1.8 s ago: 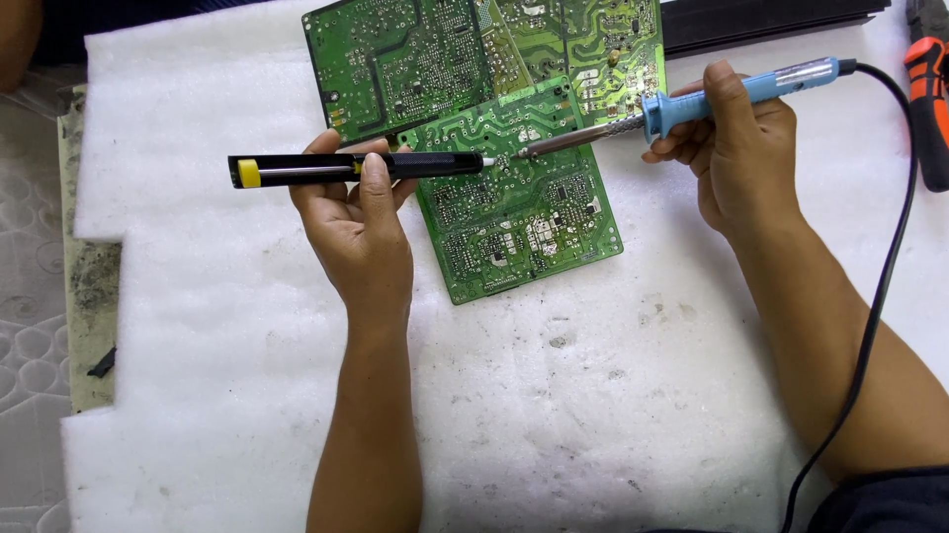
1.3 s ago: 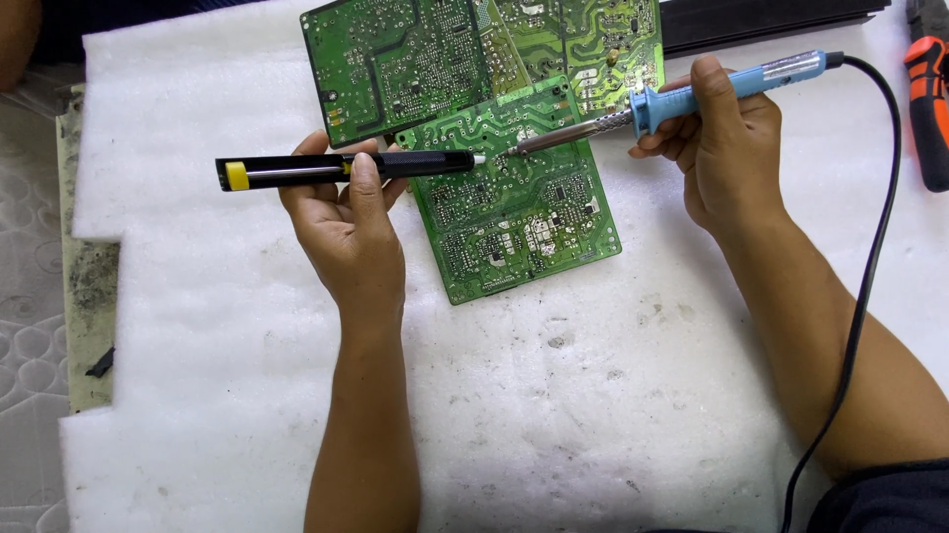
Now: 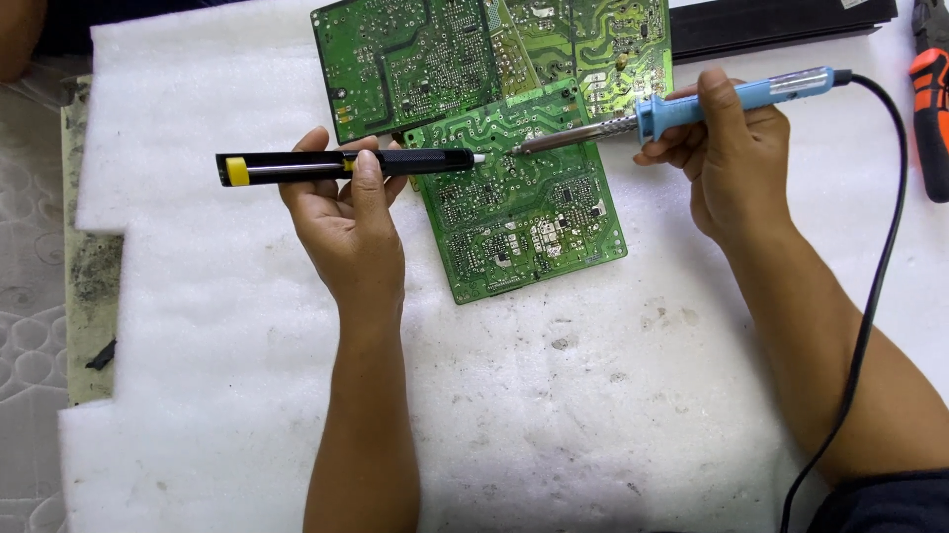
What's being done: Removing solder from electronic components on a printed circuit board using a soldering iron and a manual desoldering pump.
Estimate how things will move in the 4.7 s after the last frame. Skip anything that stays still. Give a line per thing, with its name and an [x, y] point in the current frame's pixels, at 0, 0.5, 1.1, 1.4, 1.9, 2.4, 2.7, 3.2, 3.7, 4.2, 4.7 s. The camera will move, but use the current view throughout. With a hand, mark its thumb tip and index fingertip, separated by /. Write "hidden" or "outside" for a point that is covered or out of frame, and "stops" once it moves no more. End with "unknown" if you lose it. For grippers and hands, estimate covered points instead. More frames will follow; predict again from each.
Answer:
blue-handled soldering iron: [678, 113] [656, 125] [658, 123] [633, 138] [639, 138] [657, 144] [662, 139] [671, 131] [672, 132] [662, 138] [660, 137]
right hand: [710, 70]/[673, 103] [682, 88]/[646, 114] [687, 83]/[645, 113] [654, 104]/[622, 127] [661, 103]/[629, 124] [678, 100]/[652, 133] [684, 95]/[653, 126] [695, 87]/[662, 121] [694, 87]/[665, 120] [685, 93]/[655, 128] [682, 92]/[652, 126]

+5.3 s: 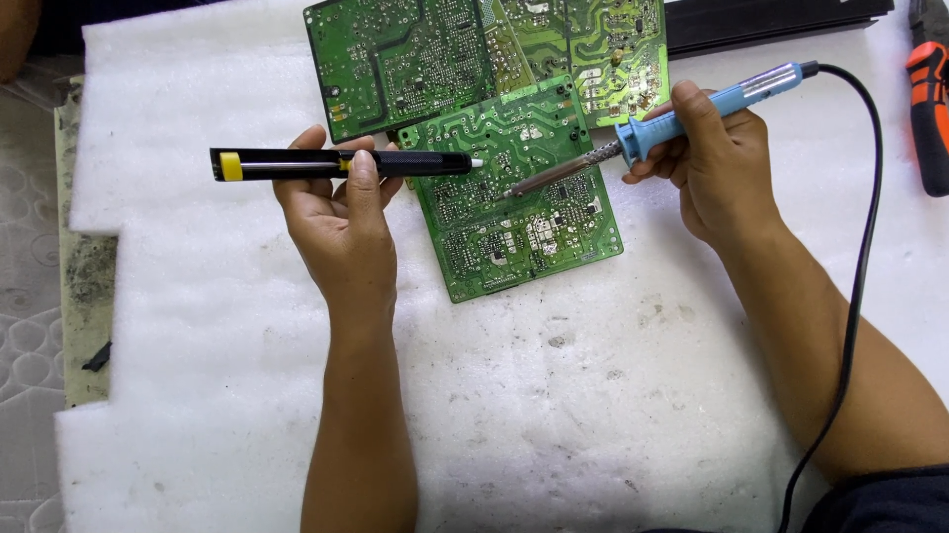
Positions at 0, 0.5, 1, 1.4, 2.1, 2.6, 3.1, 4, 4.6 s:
black and yellow desoldering pump: [342, 164] [343, 164] [343, 164] [342, 164] [342, 164] [358, 162] [368, 165] [397, 168] [383, 169]
blue-handled soldering iron: [658, 130] [670, 125] [650, 130] [660, 125] [659, 128] [685, 131] [685, 135] [676, 134] [666, 128]
left hand: [360, 160]/[320, 134] [360, 160]/[320, 135] [360, 160]/[320, 135] [360, 161]/[320, 136] [363, 162]/[318, 135] [388, 162]/[335, 131] [400, 164]/[342, 129] [435, 173]/[382, 128] [423, 171]/[347, 118]
right hand: [681, 84]/[649, 119] [694, 77]/[660, 112] [671, 86]/[642, 117] [685, 79]/[654, 115] [655, 104]/[651, 112] [687, 102]/[689, 109] [686, 116]/[692, 111] [672, 122]/[681, 110] [666, 116]/[667, 106]

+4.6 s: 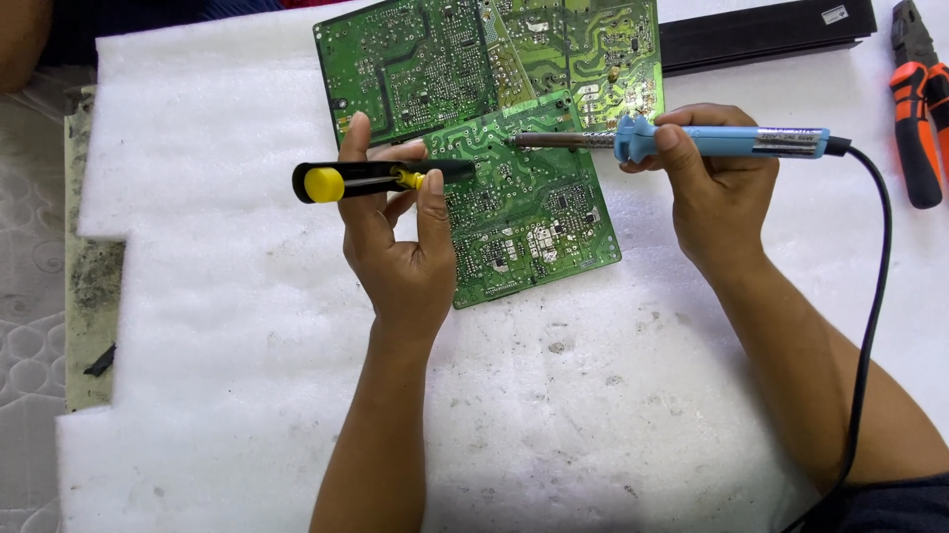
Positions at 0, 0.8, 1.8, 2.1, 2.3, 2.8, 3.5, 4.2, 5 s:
black and yellow desoldering pump: [391, 176] [353, 170] [425, 119] [419, 130] [426, 191] [374, 155] [380, 133] [427, 96] [368, 151]
blue-handled soldering iron: [661, 141] [654, 151] [669, 153] [678, 147] [658, 165] [664, 158] [680, 153] [682, 149] [672, 154]
left hand: [430, 179]/[359, 128] [377, 168]/[338, 116] [446, 119]/[450, 81] [438, 138]/[452, 94] [357, 220]/[468, 202] [355, 136]/[382, 107] [361, 122]/[389, 120] [467, 100]/[435, 47] [369, 130]/[393, 114]
right hand: [661, 129]/[662, 120] [651, 141]/[649, 131] [660, 137]/[664, 131] [668, 136]/[673, 128] [643, 157]/[652, 143] [655, 146]/[655, 137] [681, 132]/[679, 134] [681, 131]/[681, 131] [671, 138]/[670, 136]

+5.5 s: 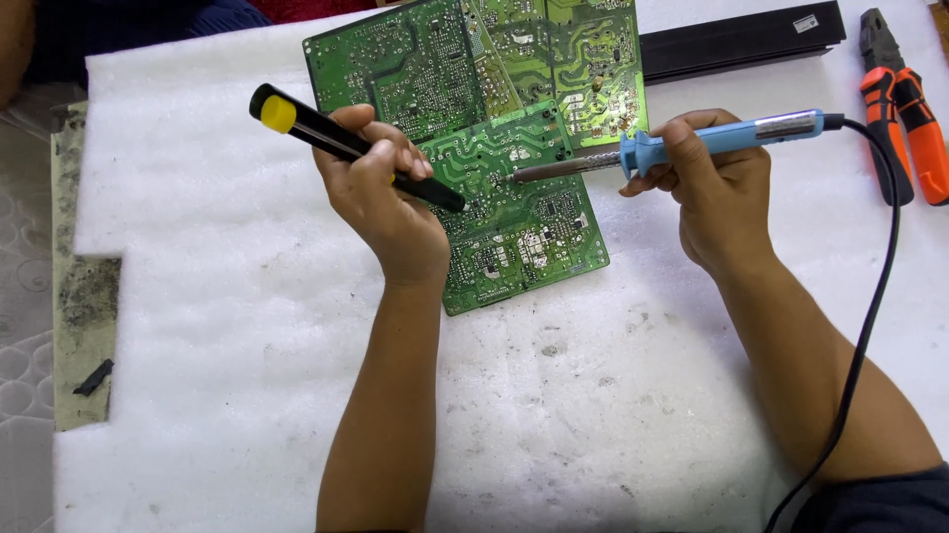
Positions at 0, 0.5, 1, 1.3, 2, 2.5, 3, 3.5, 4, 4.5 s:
black and yellow desoldering pump: [360, 152] [377, 138] [390, 135] [382, 179] [358, 180] [362, 148] [381, 128] [375, 170] [358, 158] [366, 167]
blue-handled soldering iron: [664, 150] [663, 144] [656, 159] [660, 162] [666, 160] [684, 154] [665, 162] [670, 168] [648, 181] [651, 174]
left hand: [388, 141]/[369, 115] [402, 123]/[370, 87] [423, 126]/[390, 80] [271, 192]/[419, 214] [270, 160]/[370, 146] [393, 139]/[364, 106] [415, 120]/[390, 84] [294, 149]/[415, 208] [348, 145]/[362, 109] [265, 162]/[385, 146]
right hand: [669, 123]/[653, 135] [673, 113]/[655, 135] [676, 131]/[655, 168] [676, 134]/[660, 165] [681, 131]/[667, 156] [700, 122]/[684, 146] [682, 136]/[665, 160] [686, 136]/[670, 161] [659, 155]/[648, 173] [667, 149]/[647, 170]

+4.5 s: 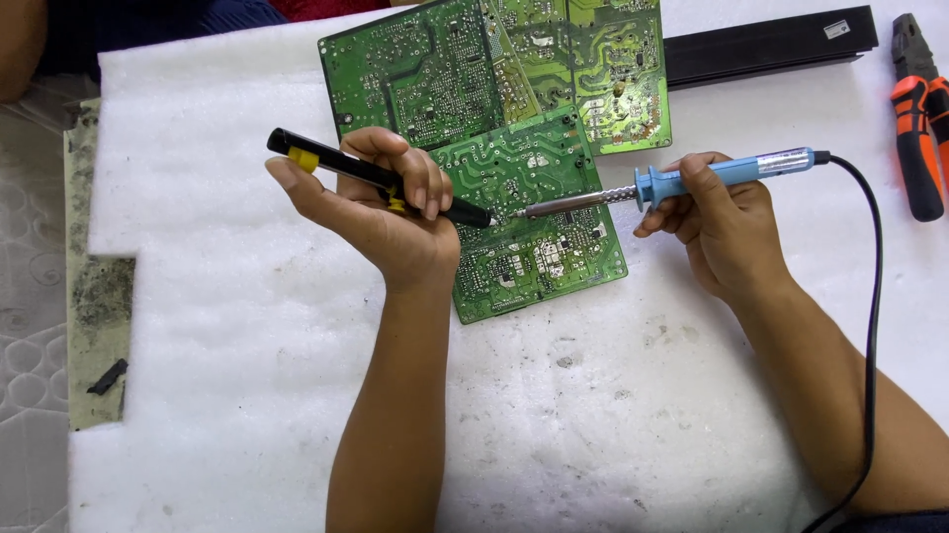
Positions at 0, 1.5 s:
black and yellow desoldering pump: [383, 179] [445, 135]
left hand: [281, 174]/[402, 157] [480, 146]/[472, 101]

